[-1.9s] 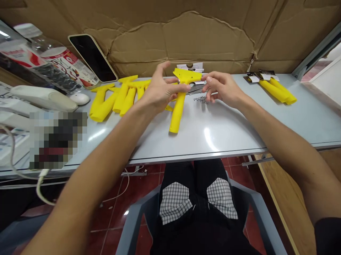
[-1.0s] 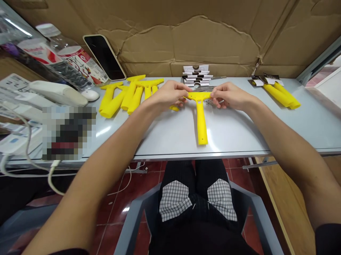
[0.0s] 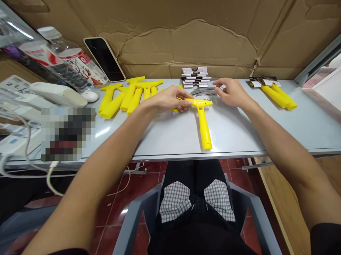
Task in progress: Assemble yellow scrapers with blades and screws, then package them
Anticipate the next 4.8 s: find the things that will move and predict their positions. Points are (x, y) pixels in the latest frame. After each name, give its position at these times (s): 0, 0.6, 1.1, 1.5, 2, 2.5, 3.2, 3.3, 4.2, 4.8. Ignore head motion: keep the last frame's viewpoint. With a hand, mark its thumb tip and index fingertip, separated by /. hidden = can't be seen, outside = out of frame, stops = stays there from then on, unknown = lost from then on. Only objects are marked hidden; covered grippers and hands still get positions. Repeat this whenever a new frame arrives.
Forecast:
yellow T-shaped scraper handle: (203, 122) (204, 126) (203, 126) (203, 125) (203, 126) (203, 123) (204, 122) (204, 122) (205, 111) (206, 114)
silver scraper blade: hidden (209, 91) (209, 92) (210, 87) (207, 86) (200, 87) (199, 88) (198, 88) (201, 82) (199, 87)
left hand: (194, 108)/(195, 103) (195, 110)/(196, 106) (194, 110)/(196, 107) (194, 110)/(197, 107) (194, 109)/(197, 106) (194, 108)/(196, 103) (195, 106)/(194, 101) (195, 106)/(194, 100) (195, 93)/(194, 88) (197, 95)/(194, 91)
right hand: (213, 91)/(210, 88) (219, 95)/(214, 92) (218, 96)/(214, 94) (218, 91)/(215, 85) (213, 89)/(215, 89) (206, 91)/(210, 89) (206, 92)/(209, 88) (206, 92)/(209, 88) (210, 89)/(212, 83) (207, 91)/(212, 87)

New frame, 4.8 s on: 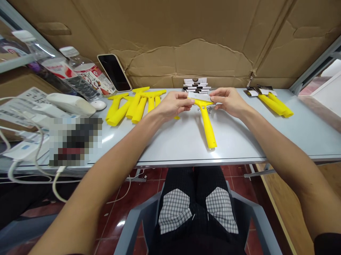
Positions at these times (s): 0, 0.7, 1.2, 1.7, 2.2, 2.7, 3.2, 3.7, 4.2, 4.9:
left hand: (198, 104)/(195, 101) (194, 100)/(193, 101) (192, 103)/(190, 96) (190, 104)/(188, 96) (192, 101)/(192, 101) (191, 103)/(191, 104) (192, 103)/(188, 94) (175, 91)/(171, 83) (177, 121)/(178, 116) unknown
right hand: (207, 100)/(212, 96) (207, 102)/(210, 97) (208, 101)/(208, 101) (207, 99)/(207, 99) (210, 100)/(209, 98) (206, 99)/(207, 100) (209, 100)/(207, 94) (213, 96)/(211, 90) stops

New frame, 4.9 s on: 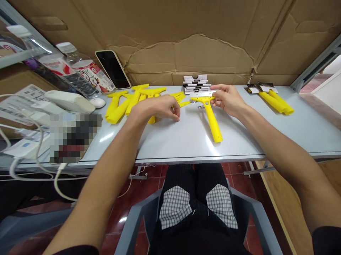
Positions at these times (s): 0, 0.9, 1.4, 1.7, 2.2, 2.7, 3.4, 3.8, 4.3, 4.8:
flat yellow clamp plate: hidden (174, 108) (187, 85) (195, 86) (202, 95) (203, 94) (203, 96) (202, 96) (200, 94) (188, 83)

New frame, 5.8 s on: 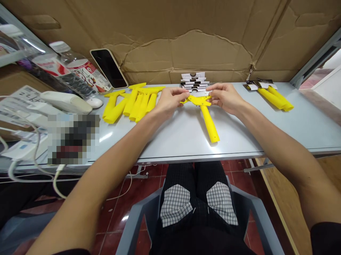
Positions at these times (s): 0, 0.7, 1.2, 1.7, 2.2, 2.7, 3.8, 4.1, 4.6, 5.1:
right hand: (209, 95)/(207, 90) (207, 94)/(209, 89) (206, 93)/(207, 90) (205, 91)/(206, 91) (206, 92)/(205, 91) (205, 89)/(206, 89) (205, 92)/(207, 90) stops

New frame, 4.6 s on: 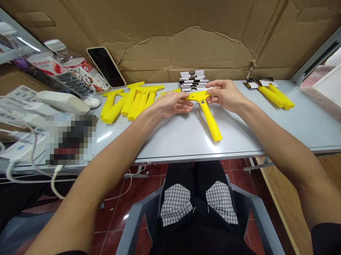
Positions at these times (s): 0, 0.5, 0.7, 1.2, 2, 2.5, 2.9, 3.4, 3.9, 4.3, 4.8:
yellow T-shaped scraper handle: (209, 116) (208, 116) (208, 115) (207, 116) (206, 118) (196, 116) (198, 118) (198, 119) (197, 119) (197, 120) (207, 125)
silver scraper blade: hidden (198, 89) (198, 88) hidden hidden hidden hidden (195, 96) (195, 96) (195, 96) hidden
flat yellow clamp plate: (198, 96) (196, 94) (196, 93) (200, 95) (197, 96) (191, 94) (193, 96) (194, 99) (193, 99) (194, 100) (200, 106)
small metal screw: hidden hidden hidden hidden hidden hidden hidden hidden hidden (208, 101) (198, 101)
left hand: (192, 94)/(190, 97) (189, 88)/(188, 92) (190, 86)/(189, 93) (191, 95)/(190, 97) (188, 97)/(190, 98) (179, 95)/(180, 95) (181, 97)/(183, 97) (183, 99)/(185, 97) (183, 99)/(185, 97) (184, 99)/(185, 98) (192, 104)/(193, 104)
right hand: (205, 93)/(208, 86) (205, 91)/(209, 84) (204, 91)/(208, 84) (207, 78)/(208, 86) (205, 94)/(207, 86) (212, 104)/(209, 105) (210, 107)/(208, 109) (208, 107)/(208, 109) (210, 108)/(209, 109) (211, 104)/(210, 106) (199, 99)/(197, 102)

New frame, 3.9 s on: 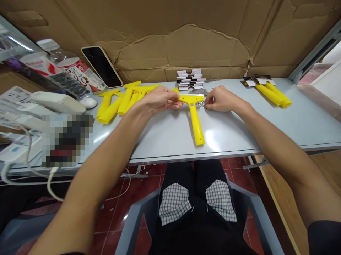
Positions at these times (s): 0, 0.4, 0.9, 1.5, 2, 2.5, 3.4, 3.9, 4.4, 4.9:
yellow T-shaped scraper handle: (195, 118) (195, 119) (204, 124) (204, 125) (204, 125) (204, 125) (197, 119) (198, 119) (197, 119) (192, 109)
flat yellow clamp plate: (191, 98) (191, 100) (197, 105) (197, 105) (197, 105) (197, 105) (192, 98) (193, 99) (194, 98) (195, 89)
small metal screw: hidden (206, 100) (195, 100) (192, 101) (192, 103) (191, 103) (186, 98) (186, 98) (187, 97) (190, 86)
left hand: (180, 98)/(182, 97) (181, 99)/(182, 97) (190, 103)/(191, 103) (191, 105)/(190, 104) (190, 104)/(190, 104) (190, 104)/(190, 103) (182, 98)/(183, 95) (182, 98)/(183, 97) (183, 97)/(184, 97) (194, 97)/(186, 86)
right hand: (207, 107)/(207, 108) (208, 103)/(208, 105) (196, 98)/(195, 101) (198, 101)/(191, 103) (203, 103)/(191, 104) (201, 102)/(188, 99) (211, 100)/(205, 100) (208, 98)/(206, 101) (197, 97)/(202, 97) (202, 91)/(206, 91)

